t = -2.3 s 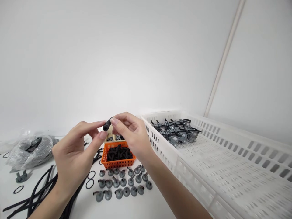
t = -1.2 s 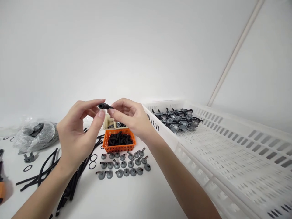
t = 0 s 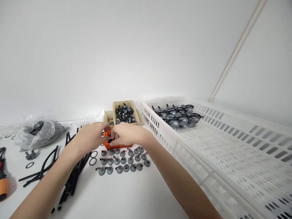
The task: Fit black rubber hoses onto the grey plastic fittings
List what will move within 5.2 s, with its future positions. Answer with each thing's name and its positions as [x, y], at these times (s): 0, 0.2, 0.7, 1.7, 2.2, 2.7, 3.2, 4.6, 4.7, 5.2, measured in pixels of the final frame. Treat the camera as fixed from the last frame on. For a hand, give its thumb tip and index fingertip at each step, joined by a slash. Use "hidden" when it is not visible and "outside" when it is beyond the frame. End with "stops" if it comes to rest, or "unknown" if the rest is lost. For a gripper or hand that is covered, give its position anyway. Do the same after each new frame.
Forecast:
grey plastic fitting with curved spout: [104, 153] [104, 153] [97, 146] [92, 103] [95, 104] [94, 101] [96, 101] [108, 109] stops
left hand: [108, 133]/[110, 134] [101, 133]/[107, 132] [107, 123]/[109, 125] [100, 111]/[94, 94] [104, 110]/[97, 97] [103, 109]/[96, 98] [102, 110]/[96, 101] [112, 114]/[112, 112] [110, 113]/[113, 113] [109, 110]/[112, 118]
right hand: [112, 146]/[117, 146] [106, 151]/[103, 151] [101, 141]/[105, 143] [109, 105]/[107, 103] [105, 110]/[103, 108] [106, 109]/[103, 108] [107, 104]/[104, 108] [116, 91]/[120, 111] [116, 91]/[121, 111] [116, 90]/[117, 109]

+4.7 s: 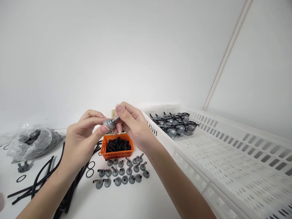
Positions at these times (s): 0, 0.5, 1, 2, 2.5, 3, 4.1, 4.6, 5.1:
grey plastic fitting with curved spout: [110, 123] [110, 123] [110, 122] [109, 123] [109, 124] [110, 124] [108, 121] [107, 121] [103, 117]
left hand: [110, 124]/[112, 123] [109, 121]/[111, 128] [110, 123]/[112, 121] [108, 127]/[107, 115] [109, 128]/[108, 115] [110, 129]/[110, 118] [107, 125]/[107, 114] [107, 125]/[106, 113] [104, 122]/[102, 111]
right hand: [116, 104]/[120, 121] [116, 103]/[117, 120] [117, 104]/[120, 120] [116, 109]/[122, 123] [117, 108]/[122, 124] [115, 108]/[121, 125] [113, 108]/[118, 128] [112, 107]/[122, 130] [112, 109]/[121, 132]

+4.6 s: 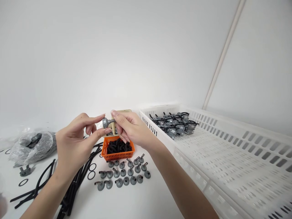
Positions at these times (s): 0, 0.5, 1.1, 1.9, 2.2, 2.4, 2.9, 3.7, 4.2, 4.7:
grey plastic fitting with curved spout: [107, 122] [103, 119] [97, 116] [107, 120] [106, 122] [107, 121] [109, 118] [102, 119] [101, 118] [110, 115]
left hand: [107, 127]/[106, 115] [104, 123]/[101, 113] [102, 120]/[95, 113] [104, 119]/[105, 128] [101, 118]/[101, 134] [99, 115]/[103, 135] [110, 124]/[105, 115] [104, 123]/[101, 113] [102, 122]/[98, 113] [97, 117]/[99, 124]
right hand: [111, 109]/[121, 131] [111, 110]/[120, 133] [108, 117]/[106, 110] [113, 113]/[108, 111] [113, 113]/[109, 112] [114, 112]/[110, 109] [113, 109]/[114, 110] [107, 115]/[109, 119] [108, 114]/[110, 117] [116, 110]/[113, 108]

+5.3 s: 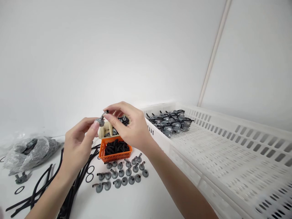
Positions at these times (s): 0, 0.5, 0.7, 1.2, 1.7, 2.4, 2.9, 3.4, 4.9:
left hand: [97, 122]/[100, 128] [86, 117]/[97, 120] [102, 124]/[100, 123] [84, 117]/[100, 126] [101, 123]/[101, 118] [96, 121]/[103, 118] [107, 127]/[104, 119] [106, 126]/[106, 126] [94, 119]/[108, 131]

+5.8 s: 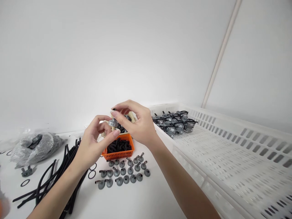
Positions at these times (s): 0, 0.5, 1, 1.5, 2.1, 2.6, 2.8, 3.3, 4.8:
grey plastic fitting with curved spout: [113, 122] [107, 120] [109, 120] [108, 120] [110, 120] [111, 122] [111, 121] [108, 121] [112, 122]
left hand: [115, 126]/[112, 121] [103, 120]/[107, 118] [107, 121]/[108, 121] [108, 121]/[110, 124] [98, 117]/[109, 120] [108, 121]/[109, 124] [94, 117]/[113, 127] [102, 118]/[108, 132] [107, 119]/[108, 132]

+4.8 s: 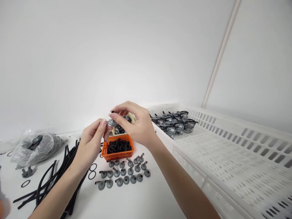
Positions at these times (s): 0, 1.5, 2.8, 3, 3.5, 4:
left hand: [107, 119]/[108, 133] [113, 126]/[110, 125] [108, 121]/[108, 130] [95, 114]/[110, 123] [110, 123]/[110, 127] [106, 119]/[107, 135]

